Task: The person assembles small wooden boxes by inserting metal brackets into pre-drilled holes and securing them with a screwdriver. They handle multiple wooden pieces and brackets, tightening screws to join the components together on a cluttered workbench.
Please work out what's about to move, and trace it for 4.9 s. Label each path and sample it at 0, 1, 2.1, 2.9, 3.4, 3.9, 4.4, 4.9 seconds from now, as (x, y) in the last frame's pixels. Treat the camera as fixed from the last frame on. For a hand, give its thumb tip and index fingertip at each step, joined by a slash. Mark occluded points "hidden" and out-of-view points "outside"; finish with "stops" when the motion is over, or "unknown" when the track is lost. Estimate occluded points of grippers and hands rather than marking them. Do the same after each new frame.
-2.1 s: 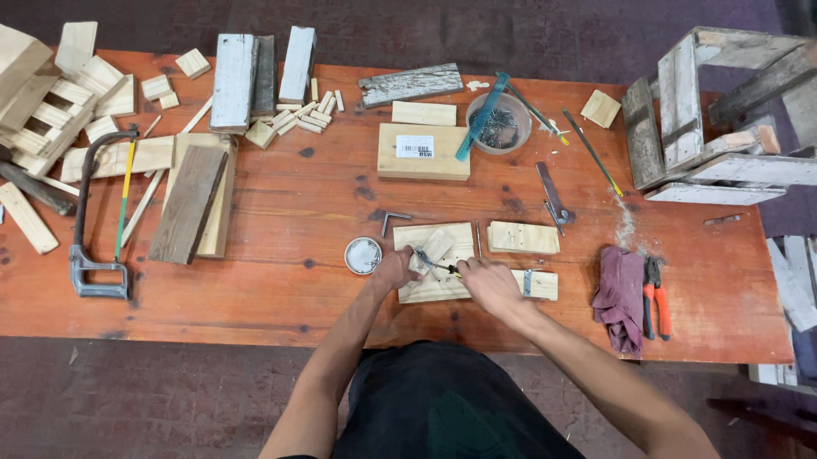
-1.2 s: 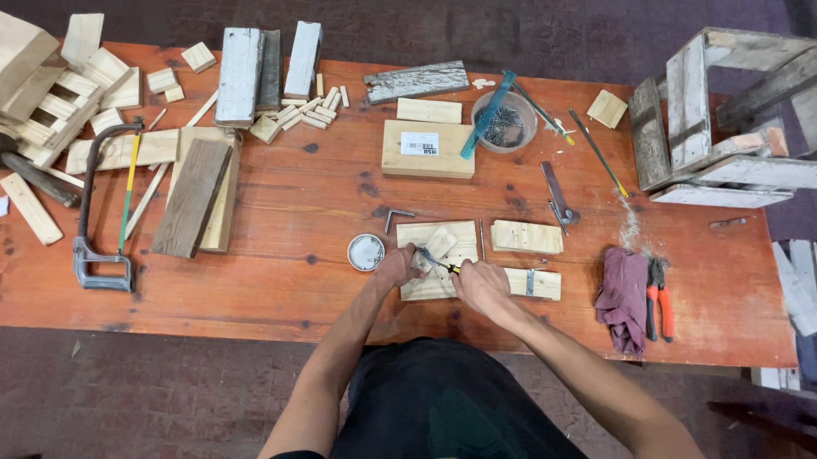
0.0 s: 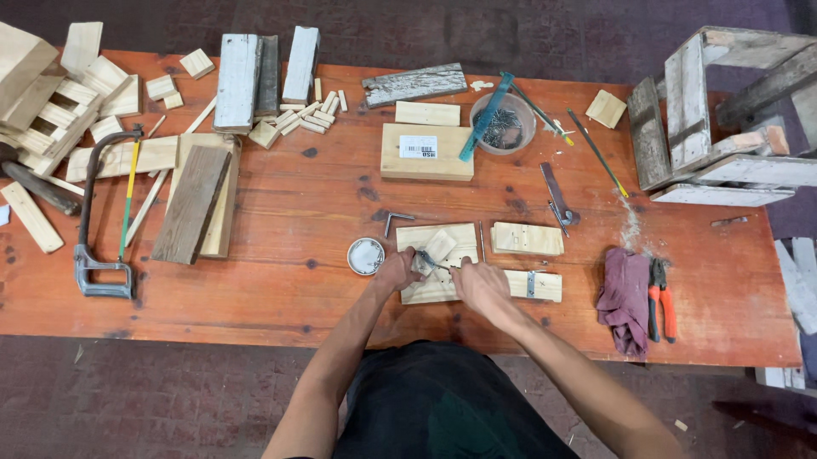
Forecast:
right hand: (451, 274)/(466, 274) (460, 275)/(459, 264) (462, 280)/(466, 271) (469, 279)/(470, 264) (470, 276)/(469, 257) (476, 273)/(473, 258) (481, 274)/(482, 265) (478, 273)/(483, 270)

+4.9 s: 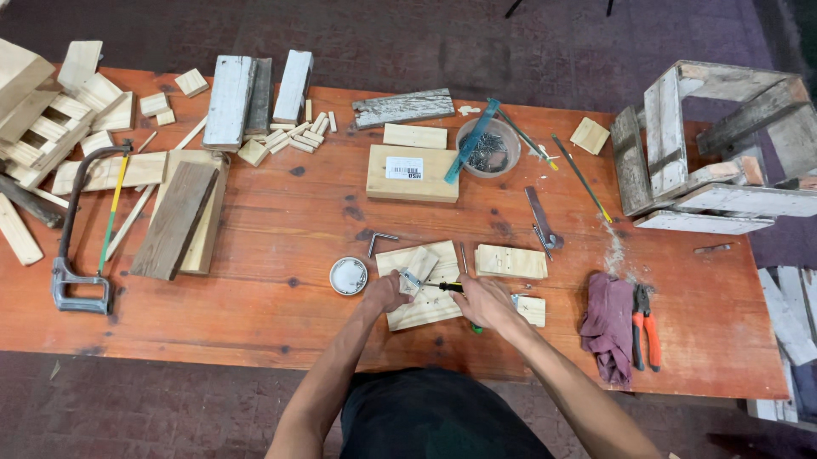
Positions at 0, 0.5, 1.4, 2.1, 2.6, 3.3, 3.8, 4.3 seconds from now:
right hand: (456, 296)/(463, 293) (458, 298)/(455, 287) (441, 283)/(459, 296) (461, 287)/(450, 286) (459, 286)/(454, 281) (453, 305)/(458, 297) (453, 294)/(450, 286) (449, 285)/(463, 285)

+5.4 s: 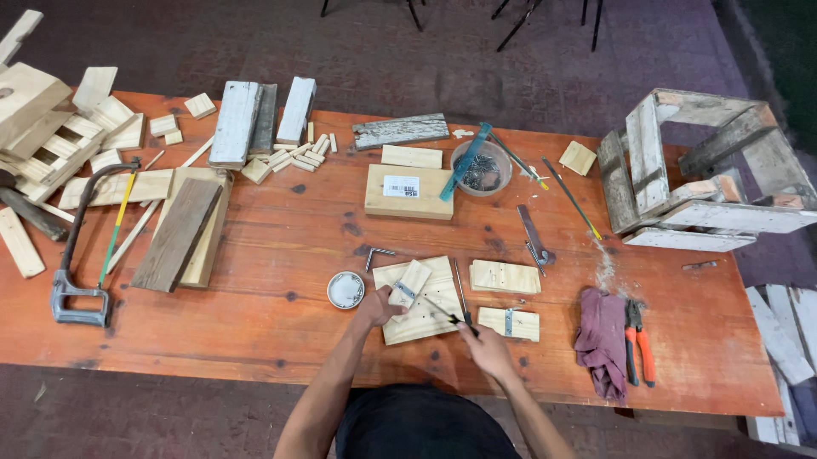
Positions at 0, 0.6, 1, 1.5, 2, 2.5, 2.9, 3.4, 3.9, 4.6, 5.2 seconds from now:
black and yellow screwdriver: (453, 319) (475, 308) (469, 301) (467, 294) stops
small wooden block with metal bracket: (410, 286) (408, 292) (405, 288) (409, 285) (408, 287) (425, 299) (426, 314) (415, 323) (420, 313) (495, 318) (505, 325)
left hand: (407, 311)/(394, 296) (406, 305)/(399, 298) (404, 299)/(399, 292) (406, 297)/(402, 291) (406, 299)/(401, 291) (418, 310)/(414, 302) (418, 304)/(414, 314) (404, 330)/(400, 305) (406, 331)/(406, 301) (486, 334)/(484, 303) (498, 342)/(491, 310)
right hand: (461, 322)/(462, 344) (474, 319)/(479, 319) (465, 317)/(480, 319) (453, 310)/(460, 301) (448, 319)/(457, 313) (435, 324)/(446, 305) (434, 342)/(438, 306) (427, 342)/(425, 314) (465, 339)/(470, 304) (545, 350)/(530, 316) (540, 347)/(530, 313)

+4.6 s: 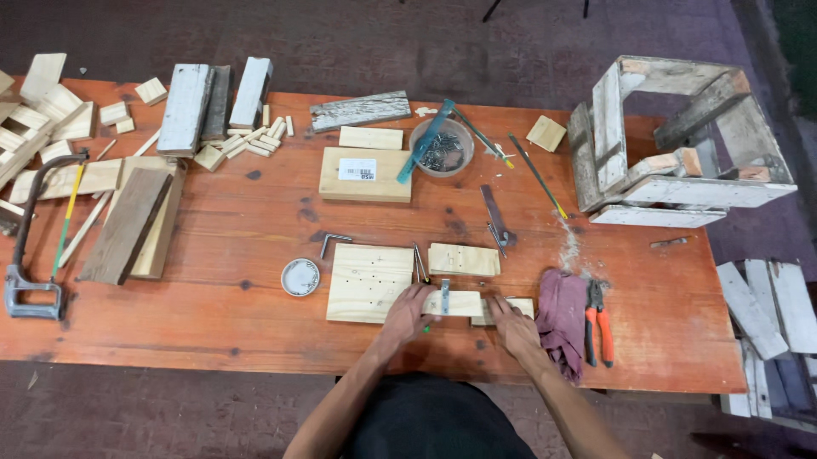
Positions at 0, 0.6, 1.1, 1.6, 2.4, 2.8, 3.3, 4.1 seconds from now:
small wooden block with metal bracket: (451, 302) (460, 310) (473, 307) (470, 306) (461, 309) stops
small wooden plank with drilled holes: (463, 259) (463, 259) (463, 259) (463, 259) (461, 258) (462, 259) (436, 259) (367, 290)
left hand: (438, 319)/(437, 288) (452, 327)/(446, 295) (465, 325)/(461, 294) (460, 324)/(455, 296) (439, 295)/(432, 264) (440, 271)/(435, 249) (402, 268)/(399, 254) (335, 293)/(336, 282)
right hand: (503, 332)/(489, 299) (495, 330)/(486, 296) (496, 327)/(491, 296) (494, 331)/(504, 298) (492, 310)/(502, 277) (482, 274)/(494, 257) (465, 267)/(476, 247) (385, 296)/(399, 284)

